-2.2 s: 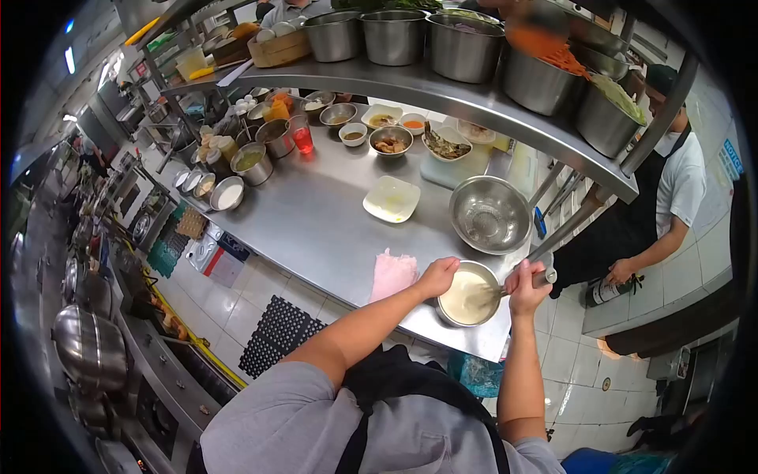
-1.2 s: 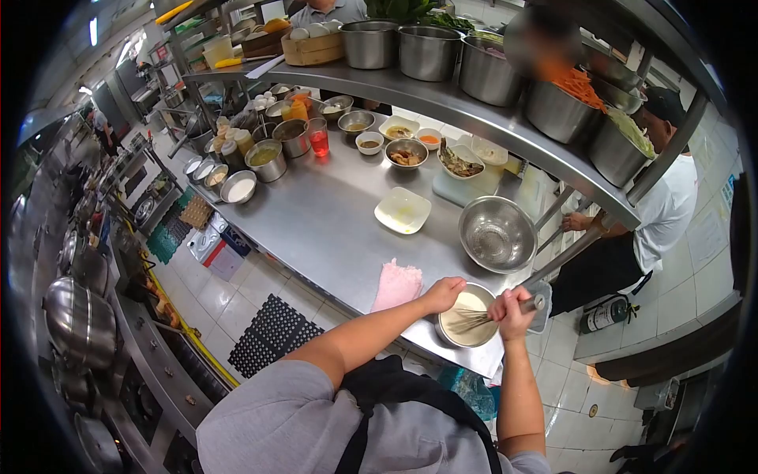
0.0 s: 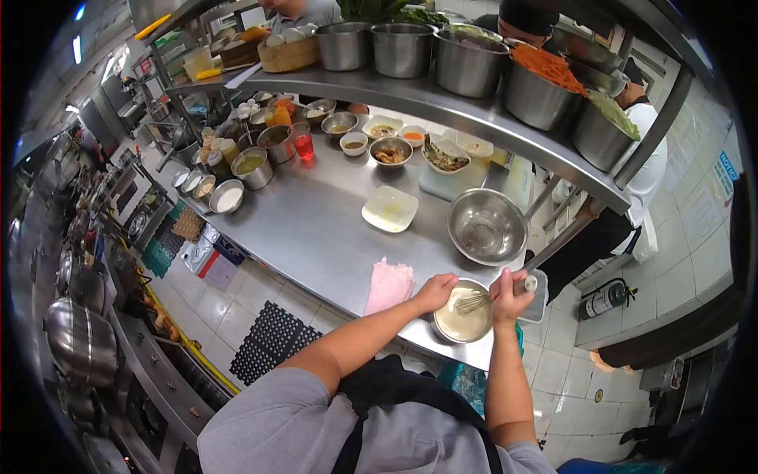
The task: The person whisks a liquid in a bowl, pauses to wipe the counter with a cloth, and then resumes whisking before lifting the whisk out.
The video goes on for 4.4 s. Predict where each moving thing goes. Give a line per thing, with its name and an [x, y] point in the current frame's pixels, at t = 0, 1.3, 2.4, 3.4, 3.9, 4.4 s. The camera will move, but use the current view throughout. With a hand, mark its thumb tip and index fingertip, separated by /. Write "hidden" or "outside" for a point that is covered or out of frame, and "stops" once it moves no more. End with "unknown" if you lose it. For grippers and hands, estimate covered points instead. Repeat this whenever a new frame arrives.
metal wire whisk: [493, 295] [494, 308] [491, 306] [494, 306] [487, 312] [479, 314]
left hand: [457, 279]/[457, 284] [456, 284]/[455, 290] [456, 283]/[457, 287] [452, 283]/[452, 287] [472, 274]/[469, 274] [470, 277]/[467, 280]
right hand: [503, 271]/[505, 284] [500, 280]/[503, 295] [514, 285]/[511, 297] [507, 277]/[507, 292] [505, 293]/[509, 298] [499, 291]/[500, 304]

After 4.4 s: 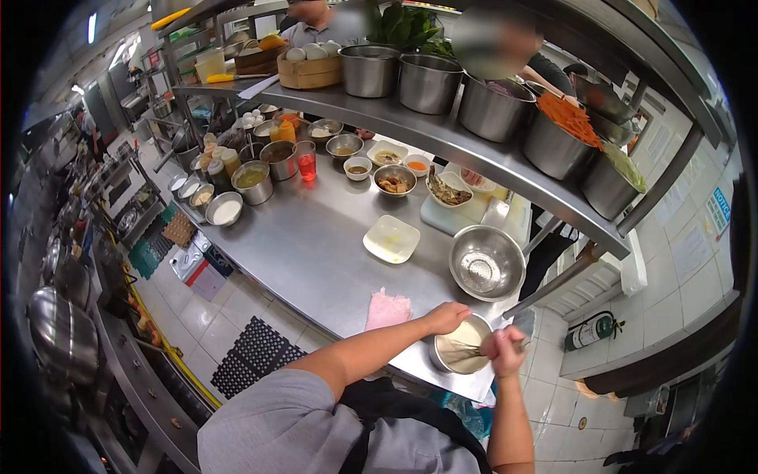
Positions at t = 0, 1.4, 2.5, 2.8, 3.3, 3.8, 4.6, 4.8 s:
metal wire whisk: [481, 351] [500, 347] [492, 353] [488, 348] [497, 351] [483, 338] [498, 345] [517, 339]
right hand: [502, 330]/[502, 342] [512, 331]/[508, 344] [518, 336]/[515, 347] [510, 331]/[507, 342] [514, 321]/[514, 335] [494, 316]/[495, 329] [506, 327]/[505, 340] [523, 318]/[522, 332]

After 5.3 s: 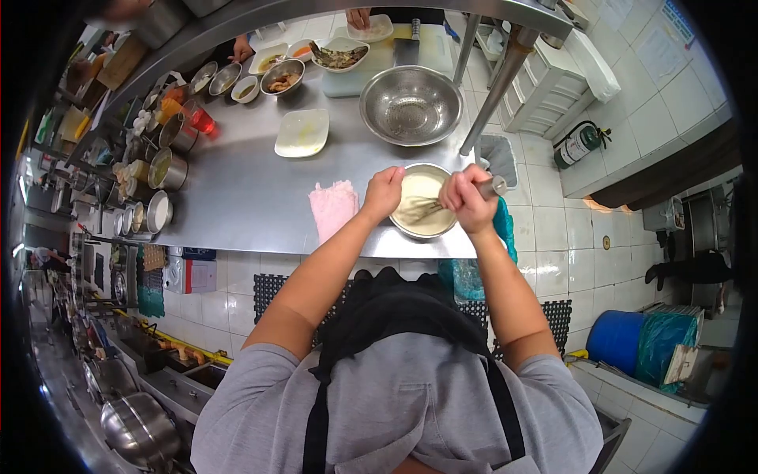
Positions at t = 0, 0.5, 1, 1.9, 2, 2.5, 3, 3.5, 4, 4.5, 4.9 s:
metal wire whisk: [448, 201] [446, 182] [439, 187] [447, 179] [431, 184] [424, 187] [422, 213] [429, 212] stops
right hand: [461, 174]/[463, 190] [467, 148]/[463, 162] [453, 165]/[452, 178] [468, 142]/[468, 158] [456, 150]/[453, 166] [445, 155]/[448, 168] [433, 191]/[440, 206] [448, 189]/[451, 203] [450, 188]/[452, 202] stops

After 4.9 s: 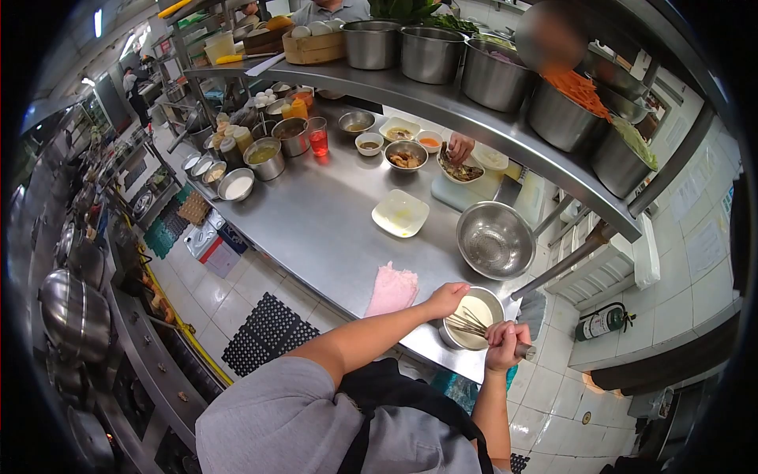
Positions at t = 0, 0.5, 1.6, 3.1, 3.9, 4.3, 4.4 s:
metal wire whisk: [488, 334] [489, 334] [489, 329] [496, 323] [496, 330] [508, 328] [507, 321]
left hand: [468, 287]/[471, 292] [467, 286]/[470, 290] [488, 285]/[480, 292] [478, 287]/[471, 295] stops
right hand: [513, 325]/[508, 335] [515, 327]/[509, 335] [533, 327]/[527, 318] [544, 310]/[528, 320] [527, 311]/[522, 324] [545, 303]/[536, 318] [551, 302]/[541, 316]

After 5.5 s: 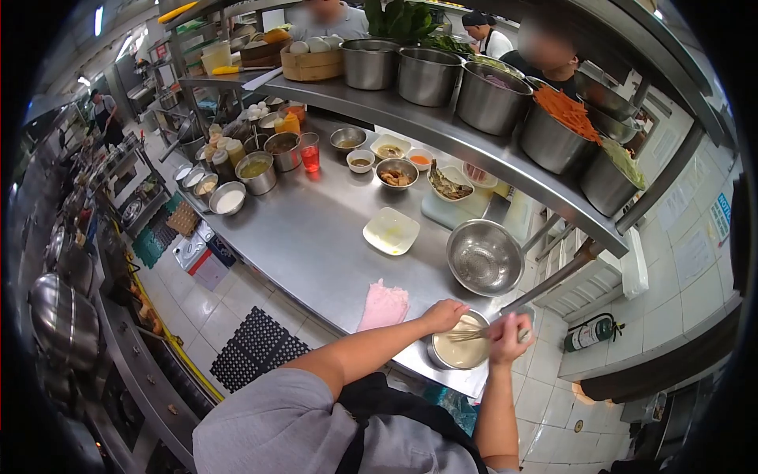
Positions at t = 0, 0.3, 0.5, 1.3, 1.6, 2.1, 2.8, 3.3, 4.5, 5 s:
metal wire whisk: [486, 334] [499, 336] [488, 344] [510, 338] [517, 334] [498, 339] [505, 346] [518, 337] [502, 344] [514, 335]
left hand: [470, 306]/[461, 315] [468, 306]/[460, 315] [469, 306]/[460, 314] [469, 308]/[461, 315] [469, 308]/[463, 318] [465, 305]/[467, 310] [457, 306]/[462, 311] stops
right hand: [512, 313]/[509, 329] [525, 311]/[522, 327] [517, 315]/[515, 332] [532, 311]/[529, 331] [533, 305]/[530, 323] [532, 320]/[525, 336] [518, 325]/[516, 342] [536, 311]/[530, 327] [526, 317]/[523, 334] [533, 312]/[527, 327]

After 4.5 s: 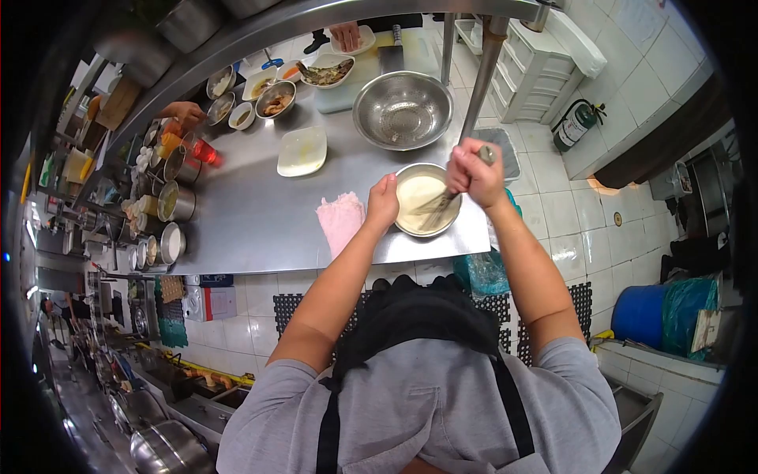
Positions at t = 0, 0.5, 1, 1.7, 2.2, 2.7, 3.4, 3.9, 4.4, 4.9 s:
metal wire whisk: [451, 192] [461, 173] [443, 194] [448, 190] [452, 174] [428, 189] [437, 180] [451, 185] [440, 176] [449, 183]
right hand: [459, 146]/[471, 166] [464, 135]/[471, 155] [458, 149]/[466, 170] [450, 150]/[465, 169] [448, 134]/[461, 151] [439, 141]/[452, 162] [463, 137]/[465, 157] [452, 137]/[465, 155] [455, 139]/[465, 157] [437, 140]/[451, 157]

